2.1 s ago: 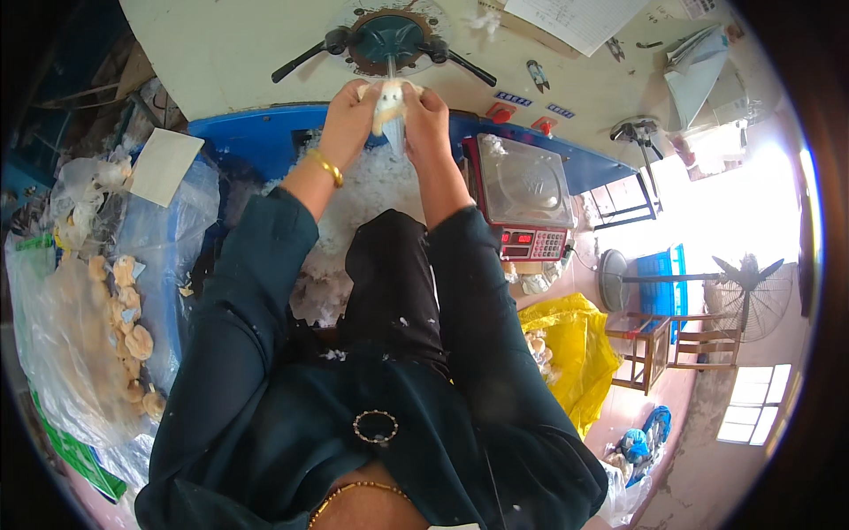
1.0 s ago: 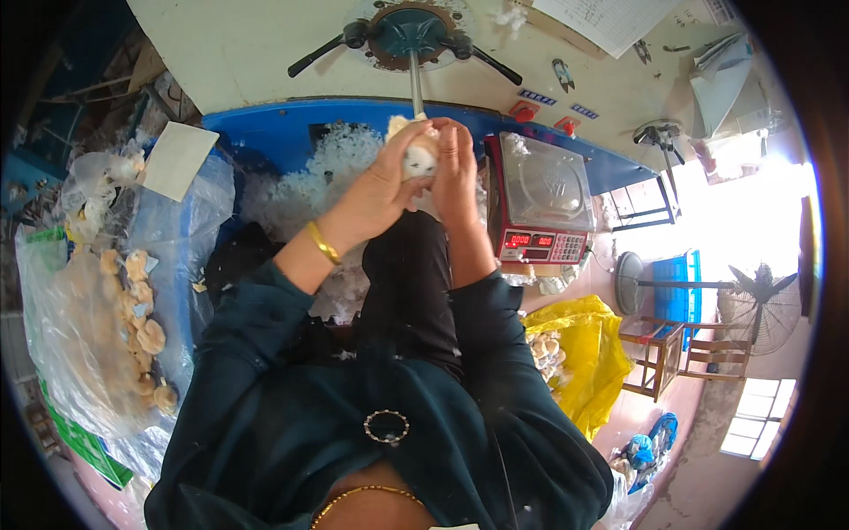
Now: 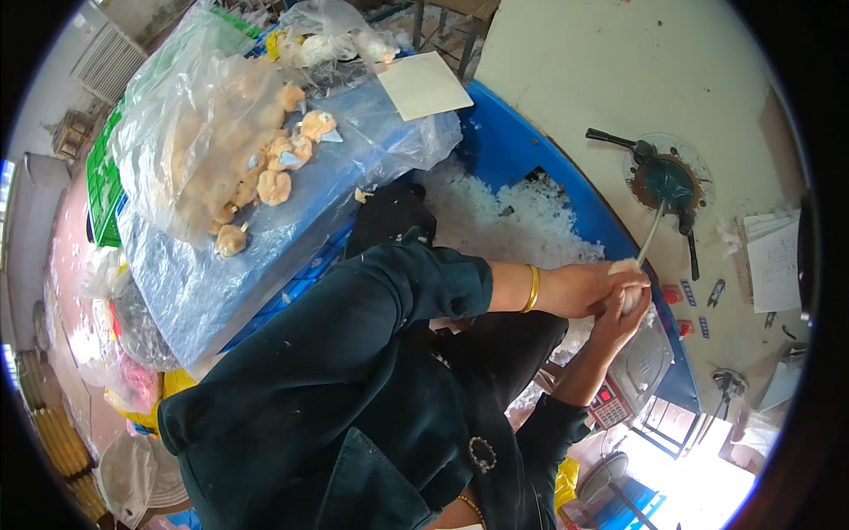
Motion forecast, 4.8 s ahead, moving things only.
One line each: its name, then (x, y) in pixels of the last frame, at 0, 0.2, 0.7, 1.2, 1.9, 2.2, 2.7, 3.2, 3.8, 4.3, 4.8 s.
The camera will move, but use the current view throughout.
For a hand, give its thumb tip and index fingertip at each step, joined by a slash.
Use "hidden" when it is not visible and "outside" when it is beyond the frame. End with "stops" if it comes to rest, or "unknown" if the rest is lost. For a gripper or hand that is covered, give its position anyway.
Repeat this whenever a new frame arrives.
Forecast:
small cream and tan plush toy: (627, 285) (616, 338) hidden hidden hidden hidden hidden hidden hidden hidden hidden
small cream and tan plush toy: (317, 126) (317, 126) (363, 114) (561, 296) (640, 259) (637, 279) (649, 292) (648, 269) (623, 290) hidden hidden
small cream and tan plush toy: (293, 151) (293, 151) (293, 151) (293, 151) (293, 151) (293, 151) (293, 151) (293, 151) (293, 151) (352, 154) (437, 164)
left hand: (606, 311)/(640, 284) (548, 252)/(567, 213) (359, 120)/(352, 119) (548, 265)/(558, 268) (627, 257)/(629, 242) (617, 294)/(645, 253) (625, 306)/(652, 267) (617, 278)/(641, 238) (589, 319)/(632, 290) (305, 157)/(292, 149) (407, 153)/(409, 150)
right hand: (619, 286)/(643, 277) (608, 344)/(631, 336) (570, 367)/(576, 361) (563, 276)/(564, 282) (642, 237)/(640, 248) (640, 259)/(632, 263) (669, 279)/(643, 266) (612, 246)/(647, 248) (600, 298)/(635, 281) (569, 438)/(582, 438) (541, 308)/(549, 292)

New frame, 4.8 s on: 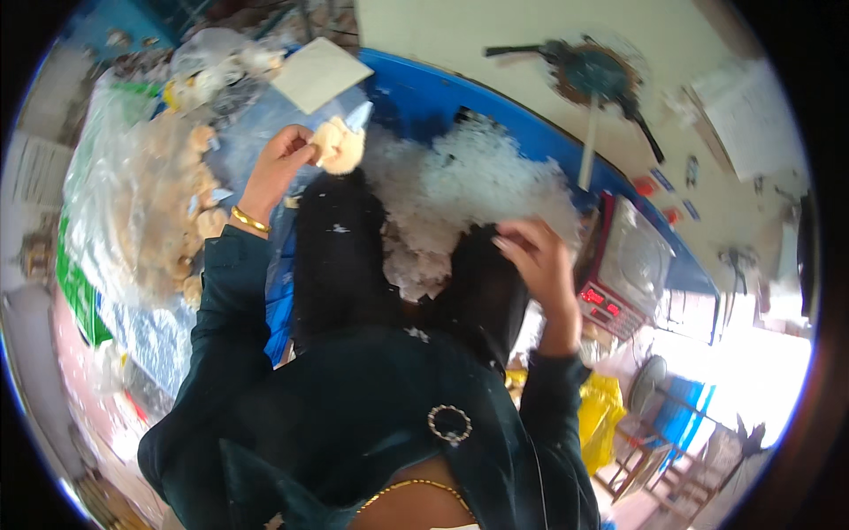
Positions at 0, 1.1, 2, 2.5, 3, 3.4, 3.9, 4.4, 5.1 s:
small cream and tan plush toy: (338, 146) (568, 201) (591, 185) (603, 191) (588, 182) (584, 191) hidden hidden hidden
small cream and tan plush toy: (212, 223) (212, 223) (212, 223) (212, 223) (212, 223) (212, 223) (212, 223) (295, 144) (584, 153)
left hand: (312, 147)/(314, 143) (556, 174)/(552, 183) (577, 203)/(596, 163) (583, 214)/(607, 175) (561, 205)/(593, 170) (557, 217)/(591, 180) (352, 169)/(334, 144) (298, 151)/(297, 138) (564, 135)/(567, 141)
right hand: (500, 246)/(503, 227) (582, 188)/(573, 198) (599, 169)/(591, 169) (625, 180)/(603, 170) (557, 184)/(592, 160) (555, 196)/(589, 168) (596, 307)/(614, 290) (542, 266)/(546, 254) (591, 137)/(584, 143)

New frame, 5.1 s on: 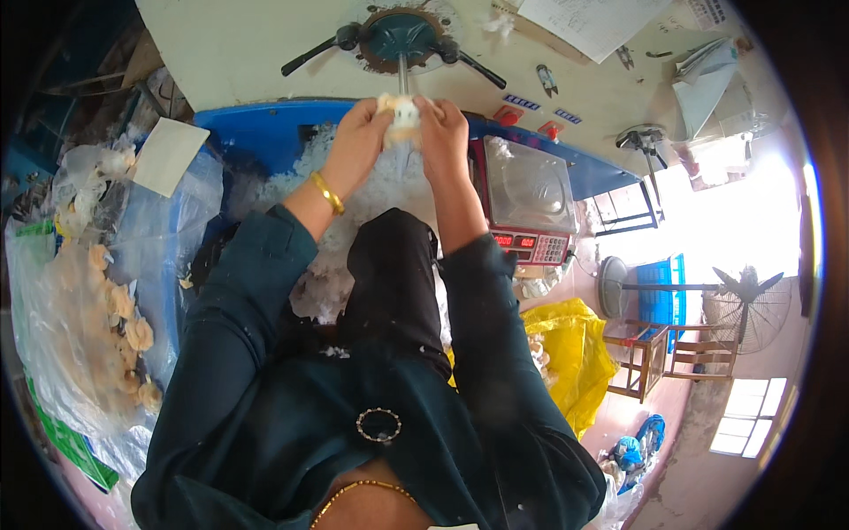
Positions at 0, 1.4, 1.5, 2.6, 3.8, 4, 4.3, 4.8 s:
small cream and tan plush toy: (401, 119) (410, 154) (402, 151) (472, 209) hidden hidden hidden hidden
small cream and tan plush toy: (100, 257) (100, 257) (100, 257) (100, 257) (346, 210) (384, 217) (402, 119) (409, 137)
left hand: (388, 110)/(395, 114) (414, 185)/(422, 132) (406, 181)/(412, 127) (312, 194)/(298, 156) (327, 209)/(327, 193) (365, 201)/(375, 198) (389, 108)/(399, 113) (426, 154)/(417, 109)
right hand: (417, 99)/(414, 107) (400, 155)/(425, 128) (385, 161)/(418, 125) (472, 226)/(489, 195) (343, 207)/(350, 198) (388, 194)/(392, 193) (415, 97)/(417, 109) (422, 119)/(423, 123)

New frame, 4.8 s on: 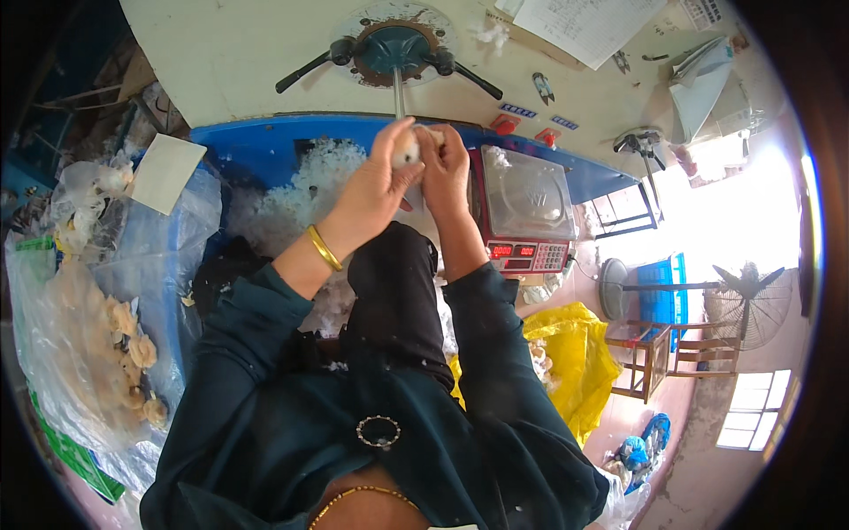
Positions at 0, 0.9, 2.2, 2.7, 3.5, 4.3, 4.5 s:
small cream and tan plush toy: (406, 150) (403, 174) (428, 252) hidden hidden hidden hidden
small cream and tan plush toy: (122, 318) (122, 318) (122, 318) (184, 287) (385, 207) (395, 132) (397, 151)
left hand: (423, 169)/(412, 123) (412, 191)/(411, 142) (340, 240)/(325, 191) (138, 285)/(129, 291) (377, 193)/(384, 189) (386, 124)/(385, 125) (415, 166)/(393, 117)
right hand: (418, 133)/(420, 136) (391, 178)/(420, 143) (476, 235)/(494, 205) (482, 274)/(487, 259) (398, 193)/(402, 198) (395, 100)/(406, 111) (401, 118)/(409, 128)

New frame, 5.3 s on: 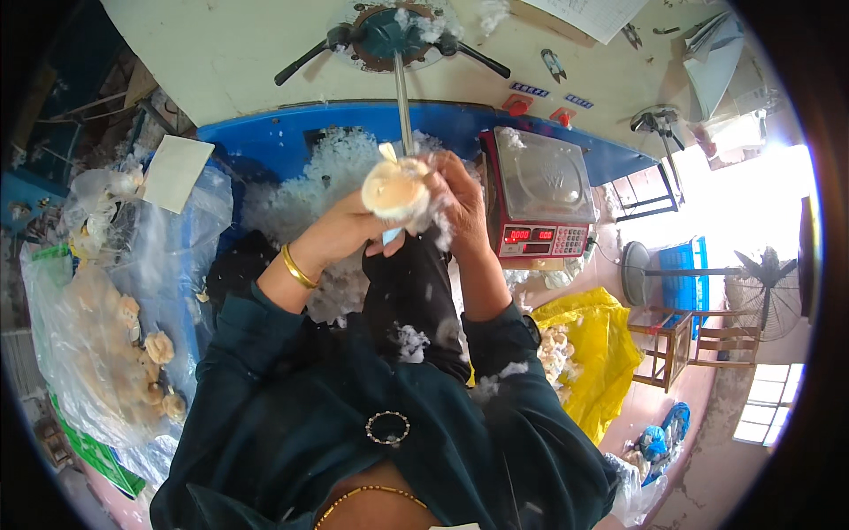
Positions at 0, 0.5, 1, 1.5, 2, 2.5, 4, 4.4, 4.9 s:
small cream and tan plush toy: (395, 191) (398, 140) (409, 156) (399, 138) (408, 162) (387, 150) hidden hidden hidden
small cream and tan plush toy: (159, 347) (159, 347) (159, 347) (159, 347) (159, 347) (159, 347) (381, 216) (402, 125) (407, 134)
left hand: (406, 215)/(419, 201) (411, 160)/(381, 101) (412, 178)/(408, 113) (402, 172)/(402, 113) (415, 183)/(417, 135) (421, 194)/(413, 127) (372, 211)/(379, 212) (392, 114)/(396, 121) (422, 151)/(410, 110)
right hand: (424, 173)/(415, 169) (414, 127)/(417, 123) (417, 128)/(422, 129) (370, 156)/(416, 112) (386, 172)/(422, 126) (407, 163)/(428, 124) (382, 216)/(389, 199) (420, 108)/(420, 121) (422, 114)/(425, 123)

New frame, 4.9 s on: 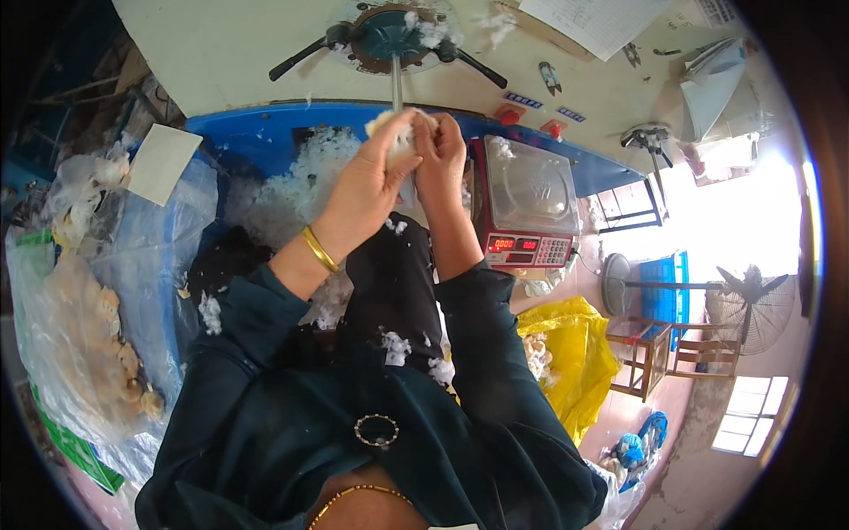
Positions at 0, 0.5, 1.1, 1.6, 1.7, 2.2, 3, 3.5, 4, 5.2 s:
small cream and tan plush toy: (398, 138) (388, 153) (384, 152) (387, 166) (384, 142) (334, 155) hidden hidden hidden hidden
small cream and tan plush toy: hidden hidden hidden hidden hidden hidden (110, 301) (244, 222) (373, 219) (380, 154)
left hand: (413, 156)/(404, 114) (398, 178)/(394, 117) (388, 182)/(385, 125) (394, 182)/(396, 130) (392, 173)/(389, 120) (417, 144)/(421, 119) (122, 300)/(118, 297) (225, 232)/(229, 227) (356, 191)/(371, 189) (391, 181)/(382, 119)
right hand: (415, 119)/(417, 127) (414, 127)/(416, 133) (384, 150)/(409, 132) (378, 176)/(410, 129) (370, 161)/(405, 116) (409, 142)/(429, 112) (523, 294)/(530, 282) (298, 266)/(295, 227) (384, 194)/(388, 194) (417, 124)/(409, 131)

